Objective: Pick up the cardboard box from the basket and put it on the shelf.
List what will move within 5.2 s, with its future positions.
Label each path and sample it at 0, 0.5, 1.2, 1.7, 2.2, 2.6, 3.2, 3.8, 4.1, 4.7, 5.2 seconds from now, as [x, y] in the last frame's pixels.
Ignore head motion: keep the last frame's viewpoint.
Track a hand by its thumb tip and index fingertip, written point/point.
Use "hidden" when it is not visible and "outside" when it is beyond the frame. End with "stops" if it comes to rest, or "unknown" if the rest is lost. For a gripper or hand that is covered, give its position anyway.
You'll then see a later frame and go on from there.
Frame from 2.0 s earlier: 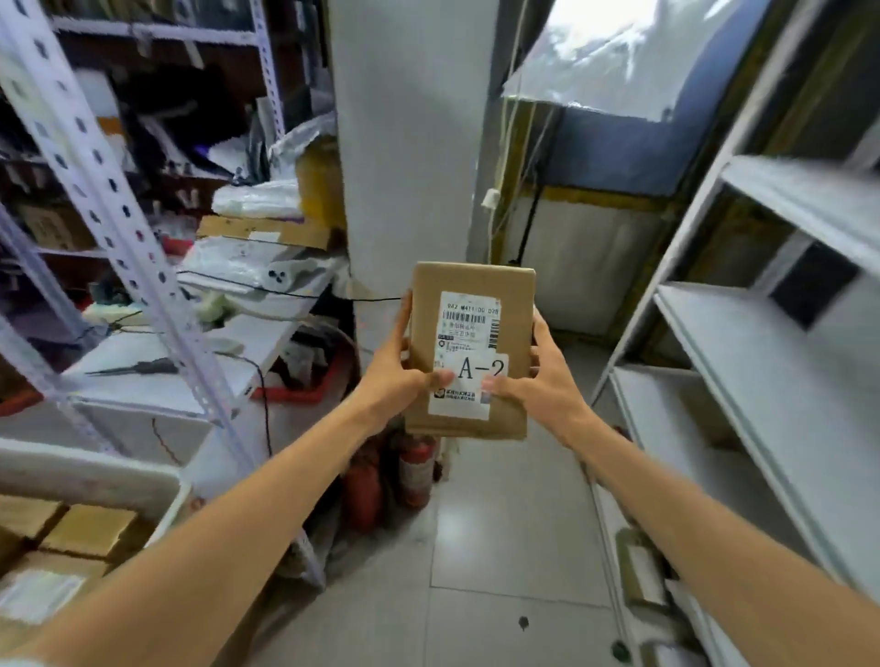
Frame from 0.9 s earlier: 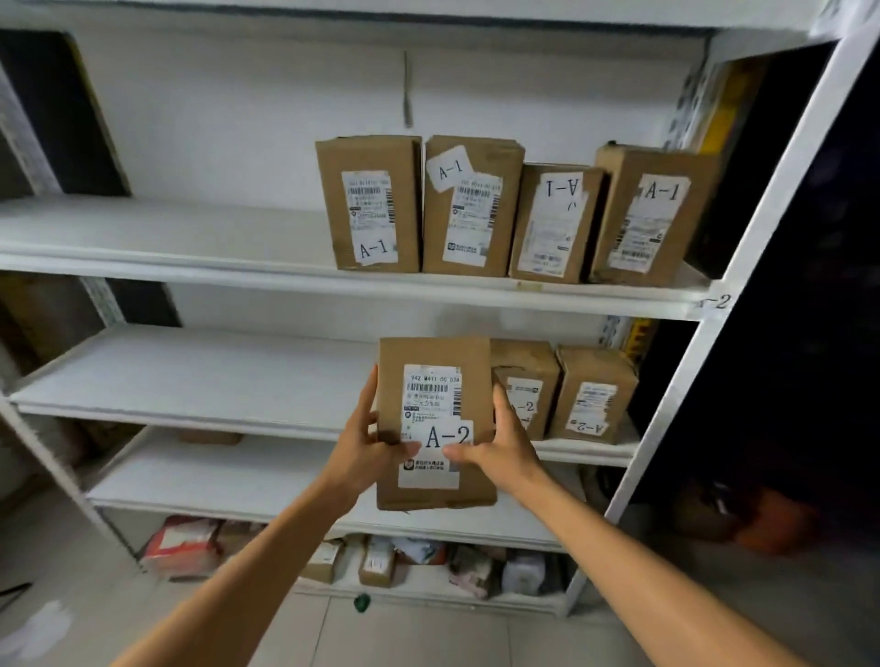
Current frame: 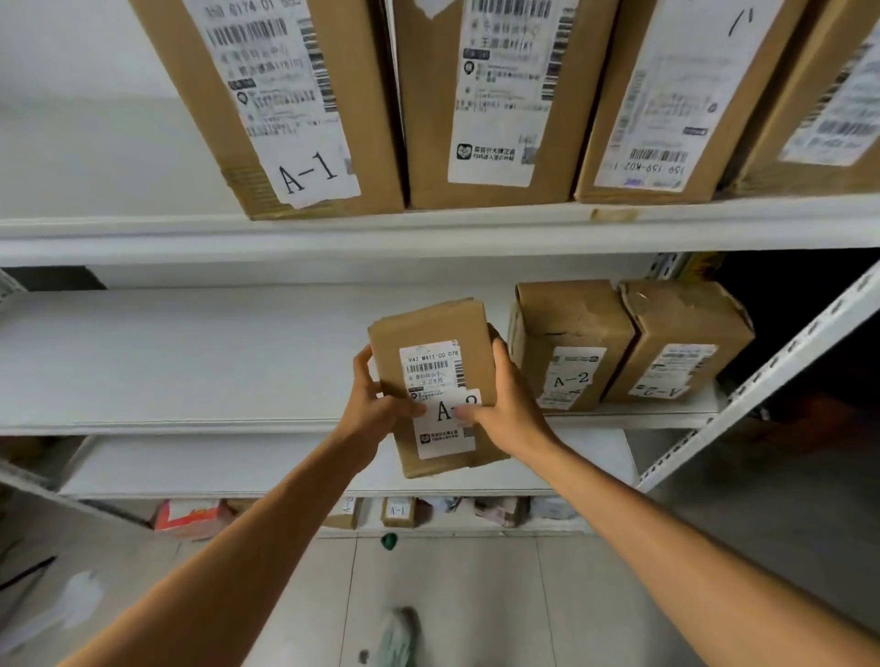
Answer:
brown cardboard box with A-2 label: [437, 388] [455, 347] [467, 350] stops
left hand: [424, 417]/[390, 353] [430, 357]/[404, 329] [431, 378]/[401, 342] [268, 558]/[245, 526] unknown
right hand: [452, 415]/[482, 331] [465, 371]/[520, 319] [512, 377]/[526, 343] [326, 512]/[304, 472] outside unknown

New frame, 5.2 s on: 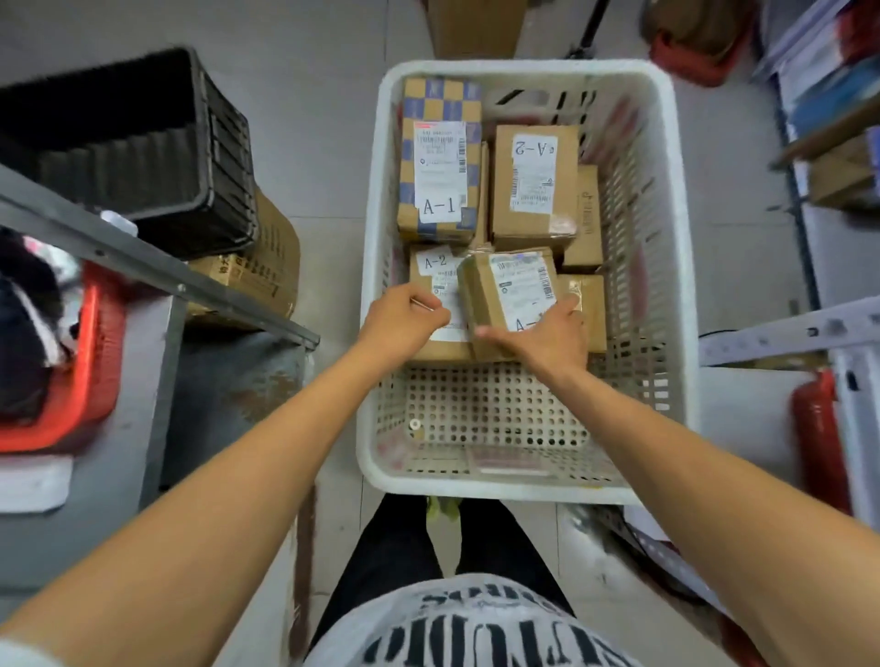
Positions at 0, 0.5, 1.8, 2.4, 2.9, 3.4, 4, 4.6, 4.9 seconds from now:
small cardboard box with A-1 label: [510, 297] [450, 308] outside hidden hidden hidden hidden hidden hidden
left hand: [449, 308]/[445, 305] [410, 344]/[404, 335] [619, 414]/[586, 363] outside unknown
right hand: [477, 328]/[569, 297] [449, 334]/[466, 297] [854, 539]/outside unknown

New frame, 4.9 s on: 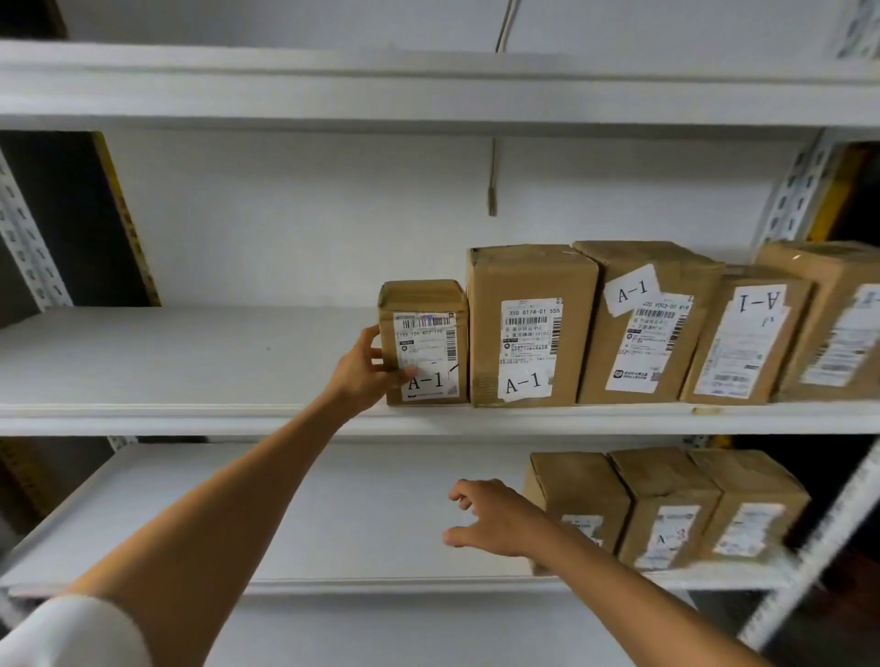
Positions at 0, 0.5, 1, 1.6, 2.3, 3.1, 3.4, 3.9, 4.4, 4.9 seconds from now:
left hand: [416, 372]/[394, 335] [410, 381]/[387, 344] [333, 449]/[315, 421] outside unknown
right hand: [440, 532]/[447, 488] [447, 554]/[454, 506] [416, 606]/[419, 552] outside unknown

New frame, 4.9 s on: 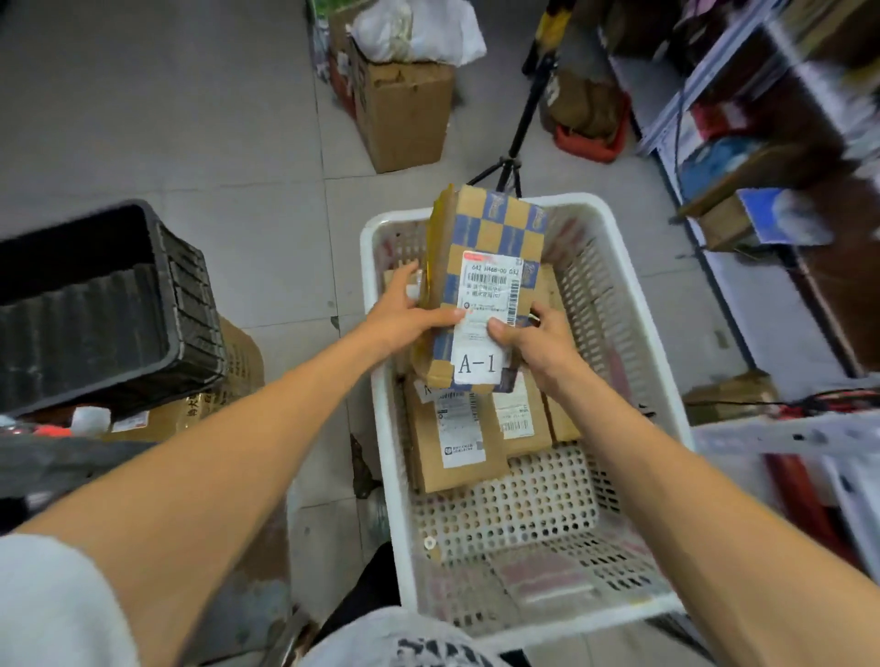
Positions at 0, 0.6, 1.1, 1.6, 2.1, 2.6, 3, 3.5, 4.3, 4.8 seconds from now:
blue checkered cardboard box: [478, 289] [757, 520] outside outside outside hidden hidden hidden hidden hidden
left hand: [463, 316]/[423, 266] [746, 621]/[722, 442] outside outside outside unknown
right hand: [484, 331]/[495, 306] [780, 613]/[770, 544] outside outside outside unknown

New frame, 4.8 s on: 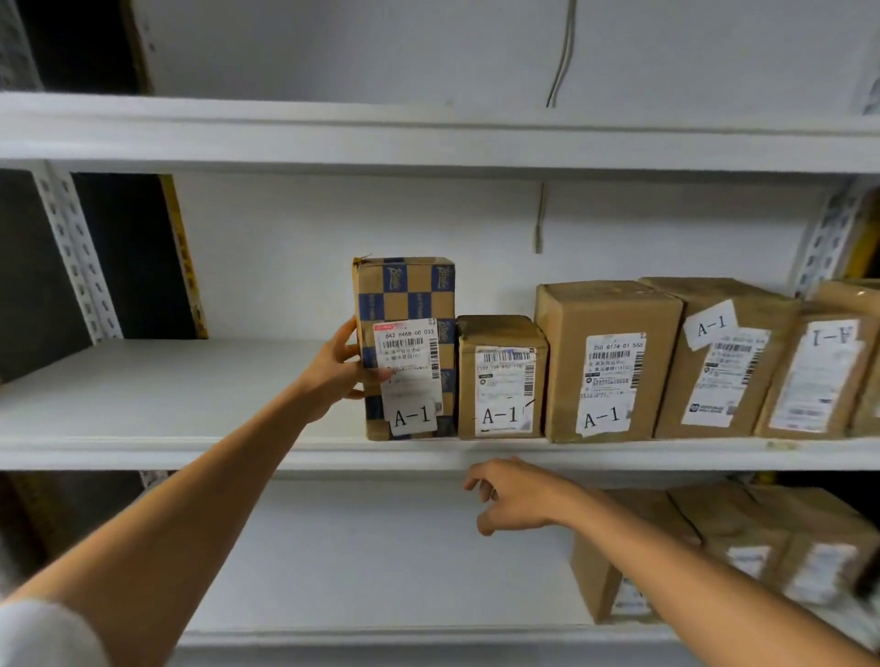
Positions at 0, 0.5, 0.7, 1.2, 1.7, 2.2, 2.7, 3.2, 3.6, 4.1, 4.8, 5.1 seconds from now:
left hand: [389, 377]/[380, 320] [306, 529]/[302, 487] outside/[233, 652] unknown
right hand: [475, 525]/[462, 480] [397, 534]/[376, 492] [351, 615]/[319, 572] unknown

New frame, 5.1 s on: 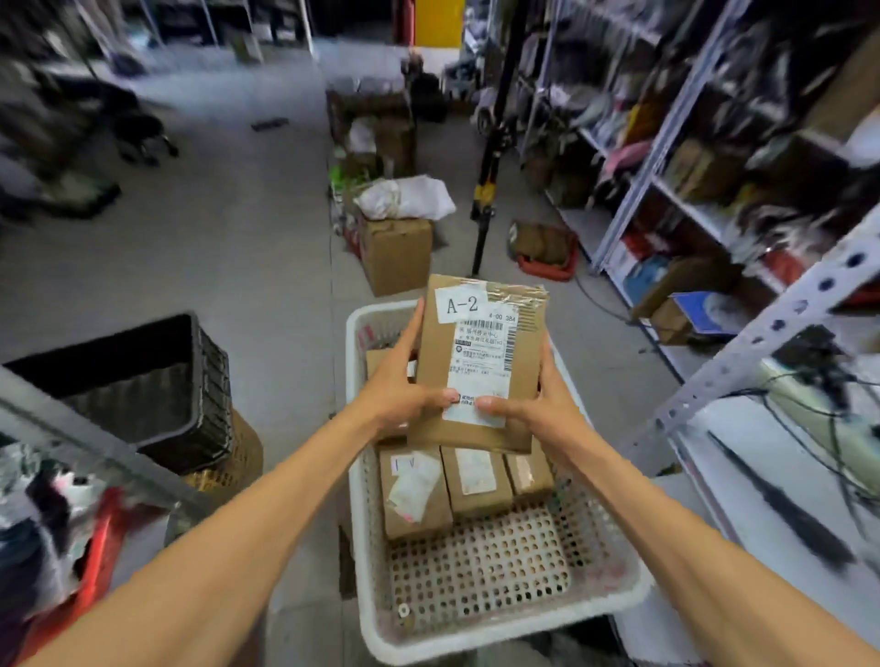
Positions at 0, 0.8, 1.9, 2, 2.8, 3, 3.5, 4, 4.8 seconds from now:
taped cardboard box with tilted A-2 label: [478, 363] [619, 469] hidden hidden hidden hidden hidden hidden hidden
left hand: [454, 398]/[422, 305] outside/[575, 450] unknown
right hand: [478, 409]/[517, 330] outside unknown

